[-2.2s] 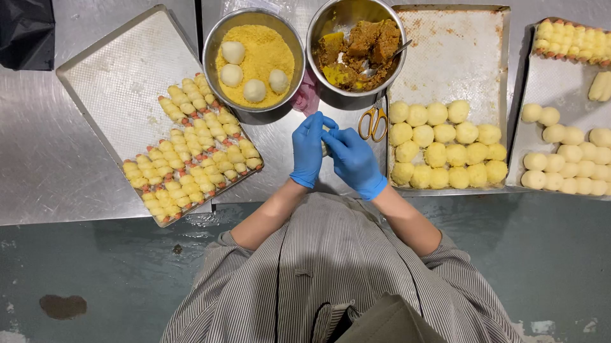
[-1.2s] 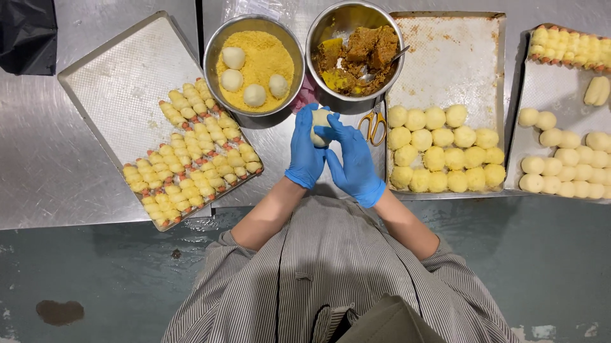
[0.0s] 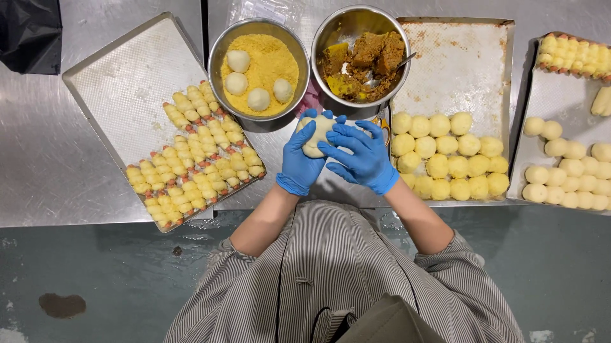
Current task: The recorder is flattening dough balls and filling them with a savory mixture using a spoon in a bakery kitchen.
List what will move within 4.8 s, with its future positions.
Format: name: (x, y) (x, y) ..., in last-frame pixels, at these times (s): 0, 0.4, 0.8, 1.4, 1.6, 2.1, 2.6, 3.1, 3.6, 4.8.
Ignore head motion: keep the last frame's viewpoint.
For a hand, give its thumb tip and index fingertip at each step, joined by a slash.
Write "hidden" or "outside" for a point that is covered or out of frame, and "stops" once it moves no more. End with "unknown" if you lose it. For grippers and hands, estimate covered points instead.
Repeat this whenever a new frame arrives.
filled pale dough ball: (317, 135) (284, 81) (262, 46) (241, 40) stops
soft pale dough piece: (601, 152) (601, 152) (601, 152) (601, 152) (601, 152) (601, 152) (601, 152) (580, 155) (610, 133) (293, 147)
left hand: (307, 124)/(313, 113) (304, 128)/(319, 115) (272, 54)/(258, 31) (289, 79)/(277, 62) (297, 115)/(290, 107) (313, 137)/(311, 135) (320, 136)/(319, 133) (324, 141)/(321, 138) (387, 140)/(388, 131) (294, 156)/(293, 155)
right hand: (326, 161)/(322, 145) (298, 131)/(294, 103) (323, 128)/(331, 101) (362, 144)/(377, 123) (376, 146)/(395, 126) (458, 153)/(477, 145) (525, 149)/(546, 145) (532, 160)/(539, 155) (520, 146)/(549, 134) (311, 158)/(312, 145)

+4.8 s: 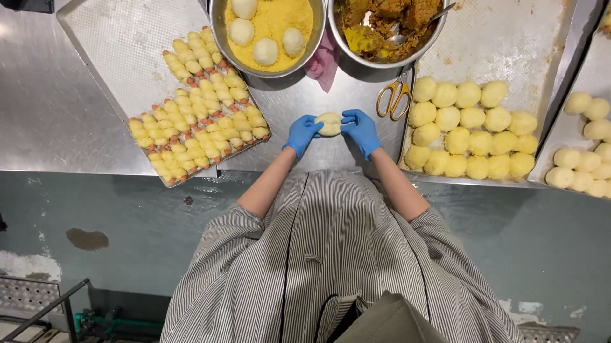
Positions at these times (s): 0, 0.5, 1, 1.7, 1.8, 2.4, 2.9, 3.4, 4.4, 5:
soft pale dough piece: (328, 124) (335, 122) (335, 124) (339, 131) (339, 128) (349, 125) (350, 131) (353, 128) (340, 118) (338, 118)
left hand: (321, 123)/(320, 122) (319, 141)/(332, 131) (330, 142)/(333, 126) (333, 136)/(337, 105) (327, 136)/(335, 107) (327, 162)/(336, 131) (327, 167)/(333, 143) (337, 147)/(335, 119) (323, 145)/(325, 113) (320, 157)/(326, 132)
right hand: (340, 128)/(342, 113) (353, 123)/(349, 111) (344, 139)/(340, 128) (337, 136)/(338, 112) (343, 135)/(340, 107) (346, 158)/(340, 130) (349, 175)/(339, 150) (344, 152)/(353, 126) (333, 141)/(325, 120) (334, 162)/(325, 138)

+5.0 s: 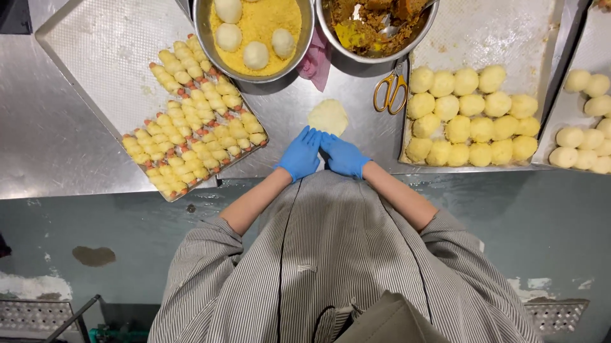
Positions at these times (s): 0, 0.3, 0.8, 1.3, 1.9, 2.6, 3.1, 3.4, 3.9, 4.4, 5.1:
soft pale dough piece: (327, 118) (326, 119) (325, 122) (331, 125) (329, 130) (333, 118) (348, 110) (344, 114) (348, 97) (347, 140) (344, 163)
left hand: (315, 155)/(319, 129) (322, 153)/(334, 133) (336, 141)/(348, 117) (334, 137)/(330, 107) (338, 142)/(323, 103) (329, 109)/(323, 104) (335, 93)/(338, 98) (312, 87)/(312, 85) (339, 88)/(338, 79) (337, 140)/(347, 108) (342, 203)/(357, 148)
right hand: (328, 159)/(318, 135) (338, 161)/(334, 142) (339, 148)/(340, 127) (337, 128)/(338, 111) (325, 140)/(326, 108) (328, 128)/(333, 94) (349, 104)/(352, 98) (376, 98)/(373, 109) (385, 79)/(357, 79) (362, 126)/(368, 116) (344, 163)/(360, 156)

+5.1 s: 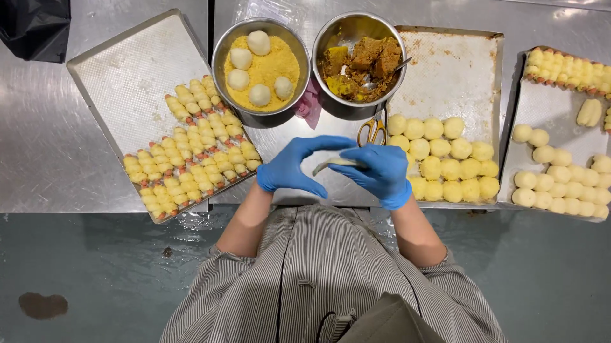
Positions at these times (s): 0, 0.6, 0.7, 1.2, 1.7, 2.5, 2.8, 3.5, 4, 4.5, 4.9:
soft pale dough piece: (336, 165) (340, 171) (337, 192) (334, 149) (334, 157) (310, 161) (313, 163) (302, 164) (303, 162) (306, 155) (321, 136)
metal spoon: (390, 72) (390, 72) (390, 72) (390, 72) (390, 72) (384, 97) (376, 110) (375, 105) (371, 116) (369, 119) (369, 125)
left hand: (336, 192)/(347, 145) (327, 176)/(328, 161) (294, 176)/(323, 161) (331, 151)/(337, 136) (326, 159)/(335, 143) (303, 163)/(310, 154) (303, 163)/(310, 154) (294, 167)/(301, 158) (294, 164)/(301, 154) (295, 156)/(306, 147) (314, 137)/(322, 126)
right hand: (336, 166)/(349, 157) (368, 156)/(375, 158) (346, 186)/(357, 176) (358, 136)/(374, 112) (341, 141)/(353, 116) (397, 91)/(401, 81) (384, 113)/(389, 112) (390, 111)/(383, 103) (381, 125)/(382, 121) (375, 128)/(369, 122) (373, 130)/(370, 127)

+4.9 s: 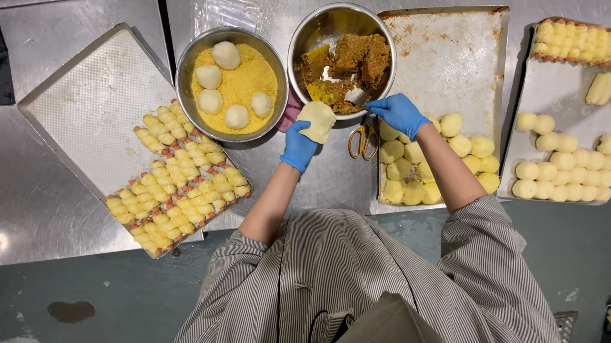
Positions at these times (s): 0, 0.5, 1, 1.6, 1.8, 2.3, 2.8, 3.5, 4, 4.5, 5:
soft pale dough piece: (315, 122) (303, 122) (334, 86) (337, 82) (336, 87) (327, 96) (329, 100) (298, 111) (279, 122) stops
metal spoon: (367, 103) (370, 101) (369, 78) (354, 87) (356, 91) (369, 92) (350, 96) (368, 96) (366, 107) (357, 107) (356, 107)
left hand: (307, 124)/(315, 109) (292, 124)/(297, 110) (316, 83)/(328, 72) (315, 78)/(327, 67) (314, 79)/(327, 69) (307, 87)/(324, 79) (308, 91)/(325, 82) (280, 107)/(295, 93) (261, 121)/(274, 105) stops
right hand: (371, 110)/(367, 106) (379, 104)/(373, 104) (385, 93)/(382, 83) (370, 112)/(363, 95) (386, 108)/(368, 93) (394, 107)/(384, 95) (377, 114)/(363, 100) (378, 109)/(371, 94) (379, 110)/(374, 106) (369, 116)/(361, 103) (370, 110)/(364, 107)

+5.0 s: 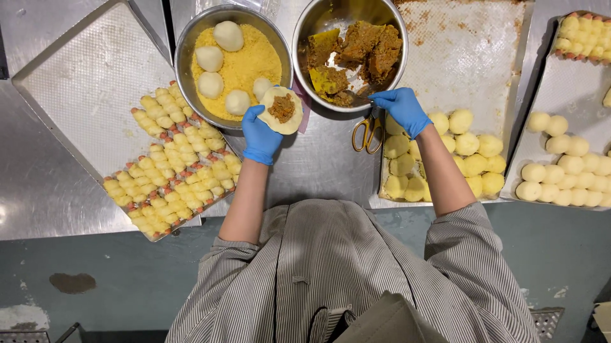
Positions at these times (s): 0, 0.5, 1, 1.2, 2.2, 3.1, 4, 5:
soft pale dough piece: (281, 110) (288, 106) (328, 82) (329, 83) (288, 94) (306, 91) (320, 92) (331, 149)
metal spoon: (363, 97) (372, 90) (343, 89) (355, 81) (360, 96) (360, 82) (382, 87) (397, 88)
left hand: (261, 108)/(276, 90) (269, 103)/(281, 88) (309, 78)/(319, 59) (311, 81)/(323, 57) (270, 95)/(281, 72) (290, 90)/(299, 70) (315, 86)/(312, 65) (339, 149)/(329, 123)
right hand: (377, 100)/(371, 96) (395, 91)/(388, 92) (358, 115)/(354, 98) (369, 108)/(366, 91) (369, 101)/(366, 94) (383, 94)/(376, 88) (388, 94)/(389, 87) (351, 151)/(352, 139)

